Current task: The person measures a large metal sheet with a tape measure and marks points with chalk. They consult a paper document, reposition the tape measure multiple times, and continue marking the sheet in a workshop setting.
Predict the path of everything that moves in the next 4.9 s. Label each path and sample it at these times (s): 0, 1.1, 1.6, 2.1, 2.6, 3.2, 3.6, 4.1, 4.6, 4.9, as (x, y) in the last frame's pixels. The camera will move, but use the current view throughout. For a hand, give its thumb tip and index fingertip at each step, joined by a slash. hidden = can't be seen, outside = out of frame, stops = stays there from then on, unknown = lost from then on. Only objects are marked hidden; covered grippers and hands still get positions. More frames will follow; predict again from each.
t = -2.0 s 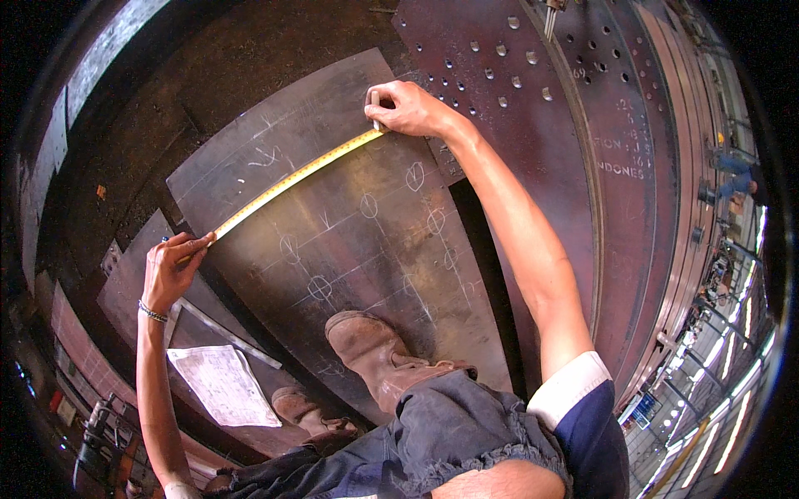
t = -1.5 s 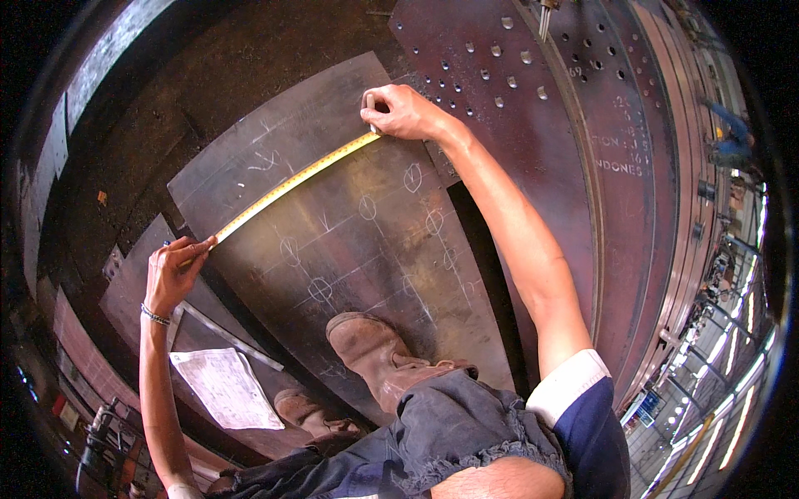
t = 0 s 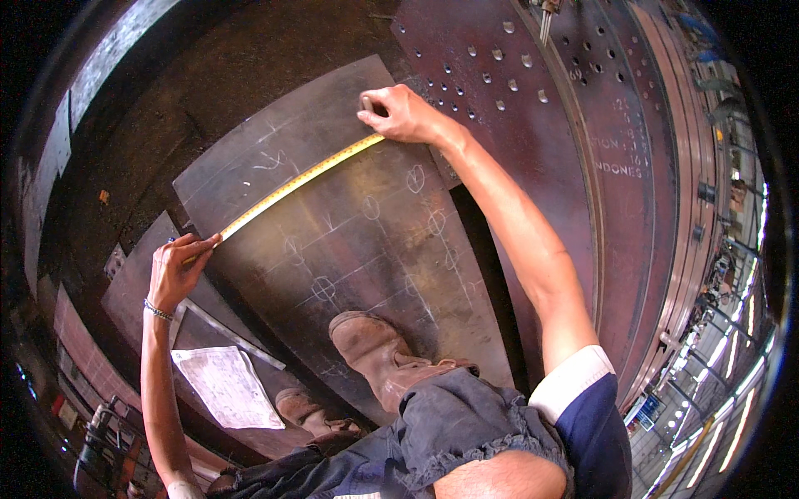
yellow tape measure: (297, 182) (286, 189) (290, 187) (287, 188) (281, 195) (278, 194) (280, 193) stops
white chalk stick: (367, 107) hidden hidden hidden hidden (349, 169) (350, 165) stops
right hand: (357, 110)/(366, 110) (377, 153)/(371, 141) (377, 149)/(378, 139) (374, 148)/(375, 139) (353, 162)/(355, 156) (344, 167)/(345, 159) (346, 165)/(346, 158) (356, 161)/(358, 152) stops

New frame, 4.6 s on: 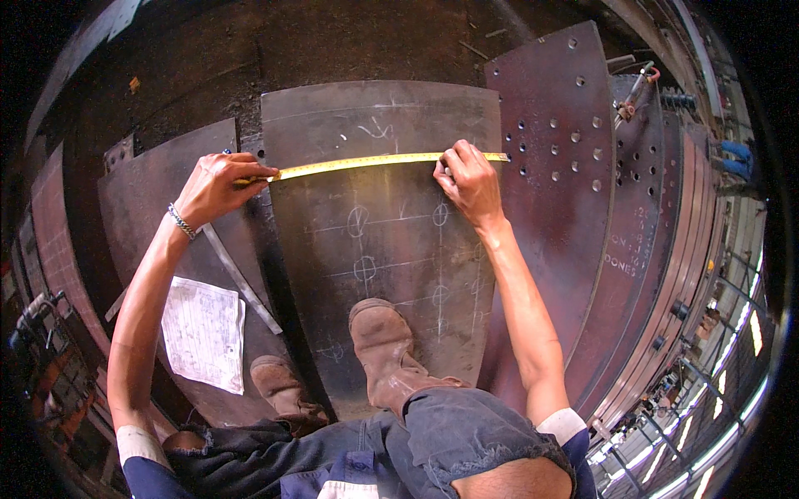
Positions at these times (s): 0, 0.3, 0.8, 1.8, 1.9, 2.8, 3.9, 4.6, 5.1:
yellow tape measure: (375, 160) (373, 160) (377, 157) (340, 169) stops
right hand: (441, 169)/(449, 163) (439, 168)/(447, 162) (441, 169)/(449, 162) (417, 174)/(418, 160) (416, 175)/(417, 161) (413, 172)/(412, 156) stops

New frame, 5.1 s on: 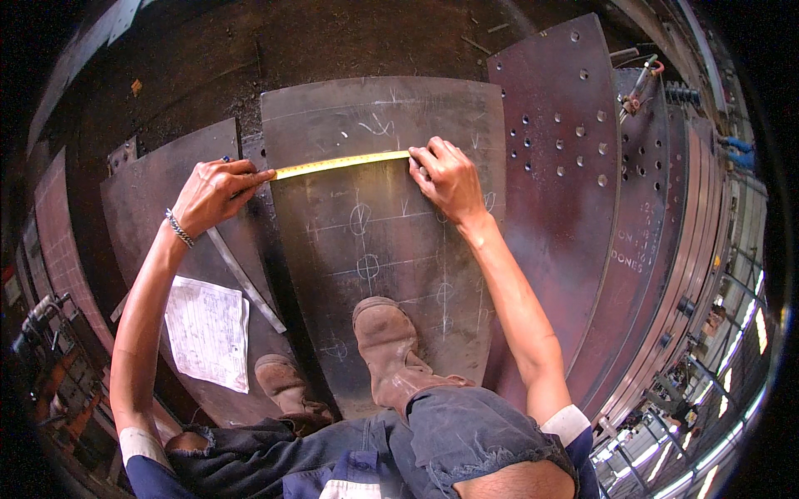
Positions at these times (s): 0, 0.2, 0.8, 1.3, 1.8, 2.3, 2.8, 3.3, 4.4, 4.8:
white chalk stick: hidden hidden (344, 136) (325, 147) (323, 151) (323, 150) (323, 150) (325, 150) (322, 148) (358, 110)
right hand: (414, 166)/(418, 152) (415, 163)/(416, 150) (348, 112)/(351, 129) (315, 135)/(326, 145) (312, 140)/(323, 149) (311, 140)/(324, 148) (309, 141)/(322, 145) (318, 134)/(323, 145) (309, 139)/(320, 144) (350, 101)/(354, 107)

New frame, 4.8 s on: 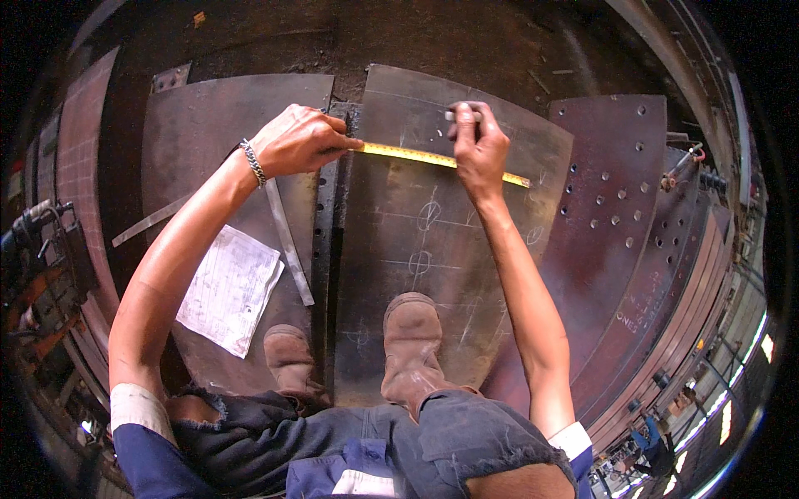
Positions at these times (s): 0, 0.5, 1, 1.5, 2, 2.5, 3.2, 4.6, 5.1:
yellow tape measure: (434, 158) (448, 143) (448, 118) (438, 118) stops
left hand: (337, 153)/(359, 143) (344, 137)/(363, 129) (355, 103)/(369, 97) (342, 105)/(359, 97) (338, 102)/(355, 95) (335, 103)/(357, 97) (328, 105)/(350, 98) (341, 106)/(356, 99) (339, 104)/(356, 98)
right hand: (460, 106)/(457, 112) (519, 160)/(522, 156) (515, 149)/(516, 138) (504, 151)/(507, 138) stops

